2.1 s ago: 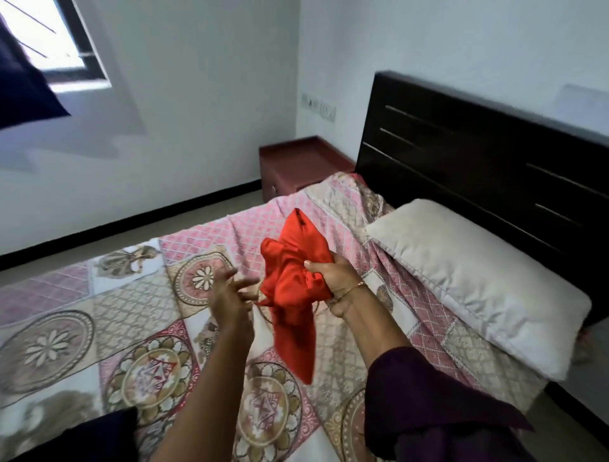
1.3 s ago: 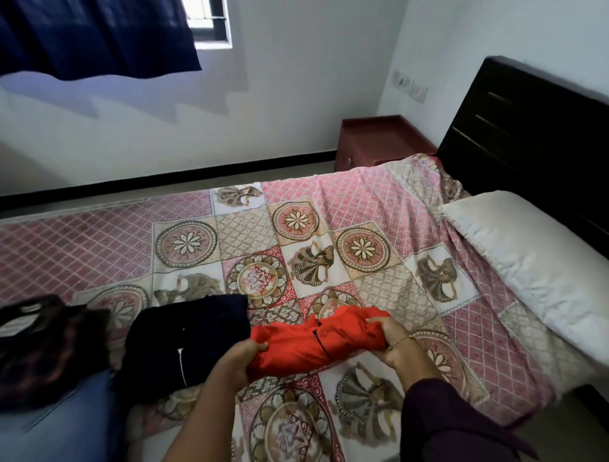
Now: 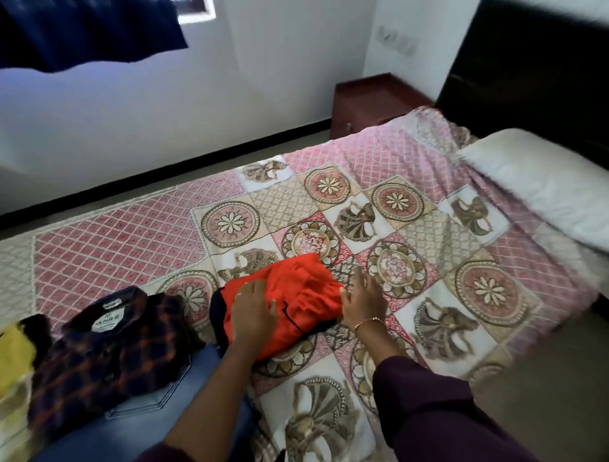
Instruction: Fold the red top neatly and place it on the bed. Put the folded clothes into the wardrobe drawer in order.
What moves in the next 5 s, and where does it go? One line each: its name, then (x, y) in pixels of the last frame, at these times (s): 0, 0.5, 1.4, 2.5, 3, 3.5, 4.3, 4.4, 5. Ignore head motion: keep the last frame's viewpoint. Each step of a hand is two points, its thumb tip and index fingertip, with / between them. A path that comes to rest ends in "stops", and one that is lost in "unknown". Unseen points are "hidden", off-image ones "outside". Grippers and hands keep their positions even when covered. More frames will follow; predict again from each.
left hand: (271, 297)/(259, 280) (387, 354)/(377, 305) unknown
right hand: (343, 285)/(358, 262) (458, 402)/(484, 358) unknown

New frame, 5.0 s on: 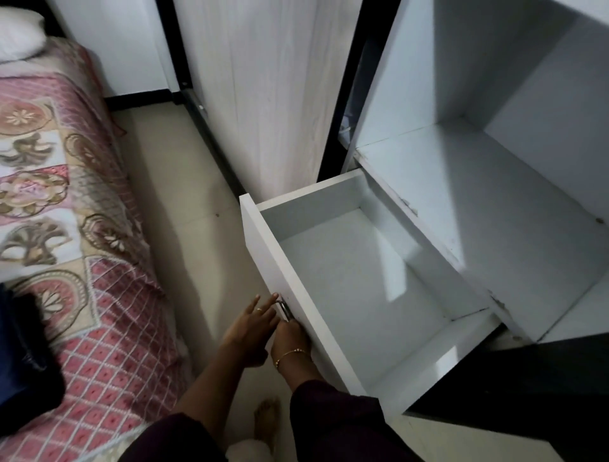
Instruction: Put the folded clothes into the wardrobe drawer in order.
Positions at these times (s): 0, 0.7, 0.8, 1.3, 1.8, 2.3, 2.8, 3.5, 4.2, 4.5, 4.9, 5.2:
folded blue jeans stack: (21, 357) (21, 357) (21, 357) (21, 357) (21, 357) outside outside (18, 414) (32, 425) (21, 452) (33, 416) (201, 325)
white drawer with metal handle: (347, 291) (355, 266) stops
left hand: (268, 345)/(277, 313) (251, 367)/(256, 325) (243, 383)/(244, 341) outside/(116, 439) outside outside outside outside outside outside outside (80, 345)/(110, 324)
right hand: (280, 332)/(280, 323) (257, 377)/(262, 338) (256, 386)/(263, 343) (165, 458)/(168, 441) outside/(18, 421) outside/(7, 392) outside/(9, 385) (29, 431)/(24, 433) (43, 396)/(78, 404) (45, 421)/(76, 427) (65, 397)/(93, 402) (282, 311)/(278, 317)

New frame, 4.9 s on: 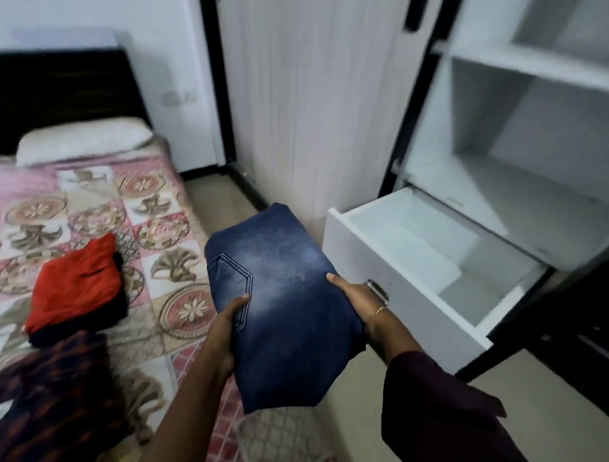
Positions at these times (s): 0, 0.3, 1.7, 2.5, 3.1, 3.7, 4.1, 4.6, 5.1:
folded blue jeans stack: (283, 305) (406, 220) (436, 250) (441, 235) (444, 236) (452, 242) stops
left hand: (260, 287)/(266, 285) (391, 197)/(392, 195) (430, 225)/(413, 237) (436, 234)/(438, 243) (434, 236)/(407, 230) (454, 240)/(448, 221) (352, 317)/(336, 303) outside outside
right hand: (330, 267)/(327, 287) (473, 182)/(455, 204) (466, 234)/(472, 240) (440, 256)/(437, 233) (441, 248)/(442, 231) (450, 258)/(448, 238) (371, 306)/(359, 294) outside outside

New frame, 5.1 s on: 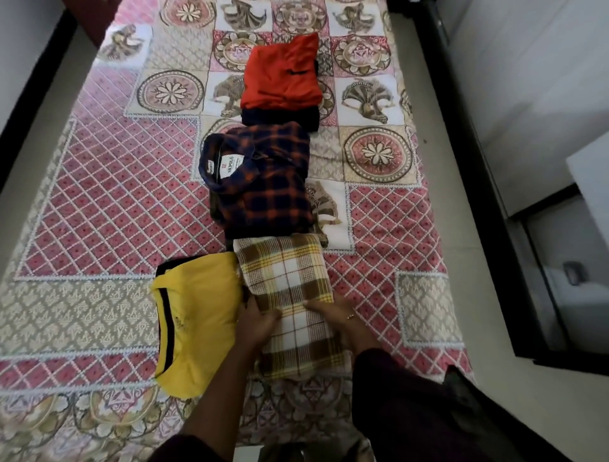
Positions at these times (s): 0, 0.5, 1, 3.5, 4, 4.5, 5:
yellow-brown checked cloth: (290, 305) (367, 297) outside hidden outside outside outside
left hand: (279, 305)/(255, 291) (366, 280)/(371, 282) outside unknown
right hand: (302, 303)/(306, 296) (399, 286)/(393, 274) outside unknown

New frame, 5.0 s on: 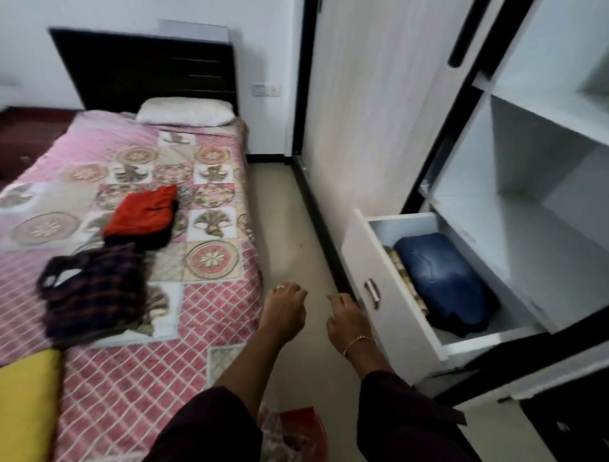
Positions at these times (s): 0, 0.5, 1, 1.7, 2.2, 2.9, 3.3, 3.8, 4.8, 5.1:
yellow T-shirt with black trim: (27, 408) (27, 408) outside (44, 397) (310, 306) (432, 305) (427, 312) (422, 320) (408, 338) (416, 330)
left hand: (300, 301)/(304, 291) (57, 398)/(63, 398) outside (43, 376)/(60, 357) (318, 291)/(320, 270) (439, 291)/(446, 285) (433, 303)/(445, 295) (427, 318)/(435, 320) (408, 324)/(409, 328) (422, 318)/(419, 318)
right hand: (333, 313)/(328, 290) (136, 376)/(140, 367) outside/(38, 413) (63, 376)/(102, 359) (328, 298)/(337, 297) (449, 303)/(448, 315) (446, 315)/(480, 321) (425, 316)/(467, 317) (417, 319)/(434, 334) (420, 316)/(455, 330)

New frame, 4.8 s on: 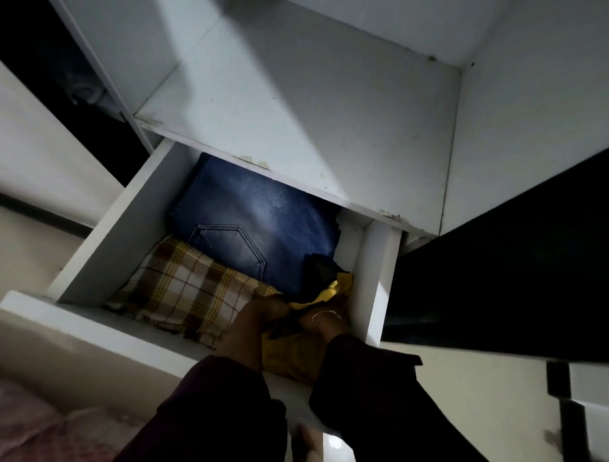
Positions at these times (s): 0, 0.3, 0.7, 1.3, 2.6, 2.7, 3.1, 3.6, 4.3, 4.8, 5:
yellow T-shirt with black trim: (303, 333) (309, 337) (326, 319) (326, 319) hidden hidden hidden hidden hidden hidden hidden
white drawer with metal handle: (219, 291) (219, 291) (219, 291) (232, 280) (282, 216) (283, 216) (286, 212) (281, 214) stops
second white drawer with metal handle: (251, 244) (251, 244) (251, 244) (251, 244) (251, 244) (251, 244) (251, 244) (251, 244) (251, 244) (285, 247) (284, 245)
left hand: (288, 309)/(289, 301) (300, 309)/(293, 297) (271, 355)/(261, 345) (239, 446)/(244, 381) (296, 272)/(293, 214) (297, 270)/(294, 212) (280, 285)/(282, 226) (248, 314)/(261, 275) (263, 275)/(274, 248) (273, 275)/(275, 251) (273, 276)/(275, 253)
right hand: (294, 306)/(318, 291) (298, 314)/(338, 280) (282, 373)/(294, 338) (286, 459)/(267, 415) (328, 320)/(334, 250) (325, 319)/(333, 248) (322, 283)/(342, 220) (298, 322)/(298, 276) (280, 282)/(272, 257) (277, 283)/(277, 277) (278, 293)/(276, 283)

